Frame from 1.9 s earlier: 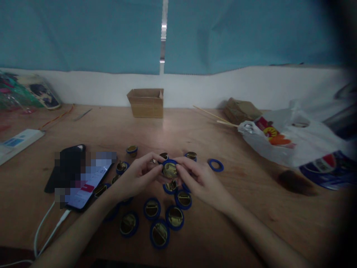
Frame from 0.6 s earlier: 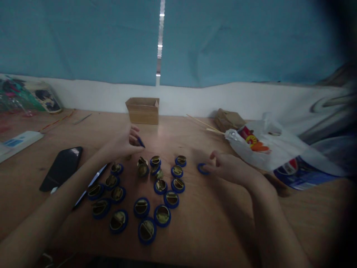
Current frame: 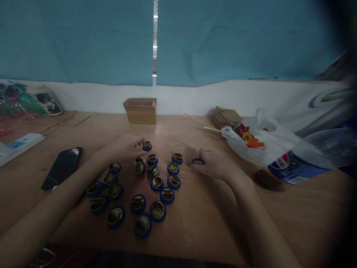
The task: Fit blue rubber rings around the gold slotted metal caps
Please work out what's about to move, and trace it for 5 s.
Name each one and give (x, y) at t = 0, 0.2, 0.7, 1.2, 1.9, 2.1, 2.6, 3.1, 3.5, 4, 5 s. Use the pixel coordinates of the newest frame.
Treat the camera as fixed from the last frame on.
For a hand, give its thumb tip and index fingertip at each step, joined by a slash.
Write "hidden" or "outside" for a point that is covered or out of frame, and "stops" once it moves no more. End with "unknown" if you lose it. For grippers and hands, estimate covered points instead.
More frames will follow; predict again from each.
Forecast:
blue rubber ring: (198, 162) (196, 160) (191, 156) (190, 156) (170, 151) (172, 150) (157, 158) (155, 162) (156, 165) stops
gold slotted cap: (139, 161) (139, 161) (139, 161) (140, 161) (149, 160) (145, 157) (148, 166) (156, 162) (156, 166) (157, 168) (155, 169)
gold slotted cap: (140, 169) (140, 168) (133, 181) stops
left hand: (146, 152)/(145, 148) (137, 170)/(137, 165) (133, 183)/(135, 174) (142, 164)/(140, 161) (149, 169)/(151, 153) (151, 163)/(151, 152) (156, 174)/(155, 163) (152, 166)/(157, 153) (152, 164)/(156, 154) (154, 164)/(158, 157) (154, 163)/(158, 162)
right hand: (194, 164)/(198, 162) (192, 160)/(196, 158) (187, 157)/(188, 155) (185, 157)/(187, 155) (167, 156)/(168, 146) (167, 156)/(172, 145) (154, 170)/(155, 148) (157, 172)/(150, 150) (161, 172)/(151, 150) (163, 166)/(154, 150) (162, 163)/(159, 167)

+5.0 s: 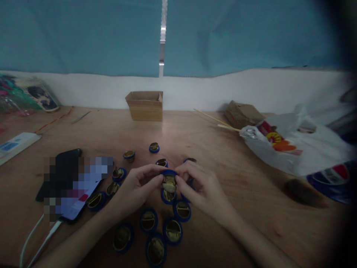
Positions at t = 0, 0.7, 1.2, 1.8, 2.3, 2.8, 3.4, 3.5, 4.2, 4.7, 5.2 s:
blue rubber ring: (170, 181) (168, 173) (170, 174) (172, 173) (173, 172) (207, 157) hidden hidden hidden hidden hidden
gold slotted cap: (170, 183) (168, 173) (170, 174) (173, 174) (174, 172) (207, 156) hidden hidden hidden hidden hidden
gold slotted cap: (140, 194) (140, 194) (140, 194) (140, 194) (140, 194) (140, 194) (140, 194) (140, 194) (144, 192) (171, 180) (170, 180)
gold cap with blue ring: (113, 189) (113, 189) (113, 189) (113, 189) (113, 189) (113, 189) (113, 189) (113, 189) (133, 179) hidden hidden
gold cap with blue ring: (120, 207) (120, 207) (120, 207) (120, 207) (120, 207) (120, 207) (120, 207) (120, 207) (135, 209) hidden hidden
gold cap with blue ring: (156, 250) (156, 250) (156, 250) (156, 250) (156, 250) (156, 250) (156, 250) (156, 250) (156, 250) (156, 250) (173, 245)
gold cap with blue ring: (173, 231) (173, 231) (173, 231) (173, 231) (173, 231) (173, 231) (173, 231) (173, 231) (173, 231) (193, 240) (188, 232)
gold cap with blue ring: (182, 210) (182, 210) (182, 210) (182, 210) (182, 210) (182, 210) (182, 210) (182, 210) (182, 210) (193, 212) hidden
gold cap with blue ring: (168, 196) (168, 196) (168, 196) (168, 196) (168, 196) (168, 196) (168, 196) (168, 196) (168, 196) (183, 192) (183, 192)
gold cap with blue ring: (191, 195) (191, 195) (191, 195) (191, 195) (191, 195) (191, 195) (191, 195) (191, 195) (191, 195) (191, 195) (197, 189)
gold cap with blue ring: (165, 179) (165, 179) (165, 179) (165, 179) (165, 179) (165, 179) (165, 179) (165, 179) (165, 179) (177, 169) (175, 166)
left hand: (167, 176)/(172, 173) (169, 175)/(173, 168) (169, 179)/(168, 172) (169, 179)/(170, 177) (169, 175)/(171, 174) (166, 179)/(172, 181) (129, 221)/(107, 195) (135, 216)/(113, 193) (148, 207)/(127, 181) (168, 197)/(153, 171) (151, 155)/(149, 146)
right hand: (178, 176)/(174, 181) (175, 175)/(169, 167) (176, 175)/(171, 168) (183, 174)/(171, 166) (173, 181)/(168, 163) (204, 159)/(199, 153) (194, 151)/(187, 148) (193, 152)/(187, 150) (191, 152)/(184, 152) (193, 156)/(193, 141) (164, 255)/(189, 203)

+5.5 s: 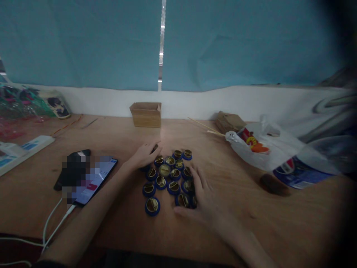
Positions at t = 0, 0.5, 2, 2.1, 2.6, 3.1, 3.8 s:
gold cap with blue ring: (177, 155) (174, 146) stops
blue rubber ring: hidden hidden (182, 167) (182, 166) (182, 167) (186, 174) (188, 172)
gold slotted cap: hidden hidden (182, 171) (182, 169) (184, 172) (186, 178) (186, 173)
left hand: (161, 147)/(162, 145) (162, 152)/(163, 148) (186, 184)/(186, 163) (184, 178)/(187, 162) (182, 180)/(182, 169) (182, 184)/(185, 171) (180, 177)/(185, 167)
right hand: (177, 206)/(189, 165) (178, 183)/(182, 155) (187, 175)/(183, 170) (189, 174)/(186, 166) (193, 174)/(189, 165) (194, 176)/(192, 171) (194, 174)/(191, 170)

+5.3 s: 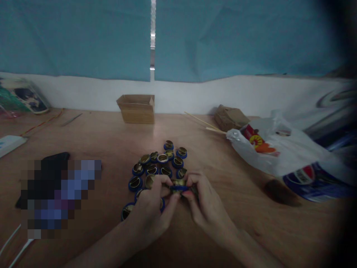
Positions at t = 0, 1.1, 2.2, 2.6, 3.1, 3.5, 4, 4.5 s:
blue rubber ring: (180, 188) (180, 186) (189, 207) (183, 192) (178, 187) (116, 183) (115, 186) (115, 186)
gold slotted cap: (179, 184) (179, 181) (185, 199) (183, 186) (194, 172) (187, 183) (178, 189) (180, 191)
left hand: (175, 194)/(173, 186) (177, 192)/(172, 196) (173, 209)/(181, 213) (170, 192)/(176, 194) (171, 186)/(173, 180) (114, 176)/(119, 177) (176, 190)/(182, 174) (178, 194)/(184, 182)
right hand: (189, 186)/(187, 188) (186, 185)/(187, 183) (189, 187)/(186, 193) (188, 178)/(187, 184) (199, 167)/(195, 172) (193, 179)/(190, 180) (184, 198)/(180, 196) (186, 188)/(183, 182)

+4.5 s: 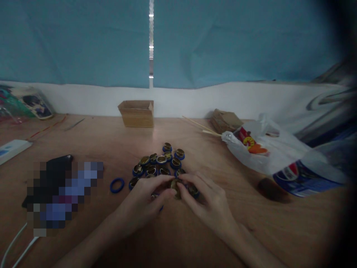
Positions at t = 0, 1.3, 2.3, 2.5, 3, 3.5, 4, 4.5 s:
gold slotted cap: (175, 186) (175, 189) (121, 154) (120, 159) stops
left hand: (174, 190)/(181, 180) (177, 203)/(181, 181) (133, 155)/(124, 149) (127, 160)/(122, 156) (165, 178)/(166, 172) (179, 196)/(177, 192) (143, 170)/(145, 172) (121, 179)/(122, 182)
right hand: (182, 185)/(179, 180) (178, 193)/(186, 207) (183, 180)/(189, 200) (180, 182)/(186, 200) (183, 177)/(177, 184) (179, 181)/(172, 181) (185, 176)/(180, 180) (184, 177)/(182, 183)

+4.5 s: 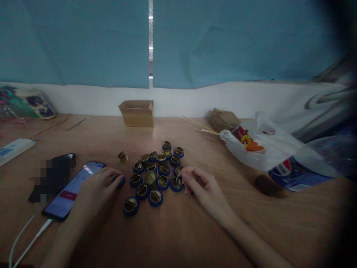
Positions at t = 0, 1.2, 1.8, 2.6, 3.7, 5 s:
gold cap with blue ring: (150, 178) (148, 170) (173, 177) (174, 176) (179, 179) (175, 175)
left hand: (122, 175)/(123, 178) (145, 166)/(143, 168) (172, 175)/(172, 166) (175, 182)/(173, 174) (170, 184)/(177, 175) (167, 179)/(167, 175)
right hand: (182, 172)/(180, 178) (180, 175)/(180, 181) (179, 173)/(178, 174) (182, 180)/(181, 173) (184, 181)/(181, 178) (180, 182)/(181, 173)

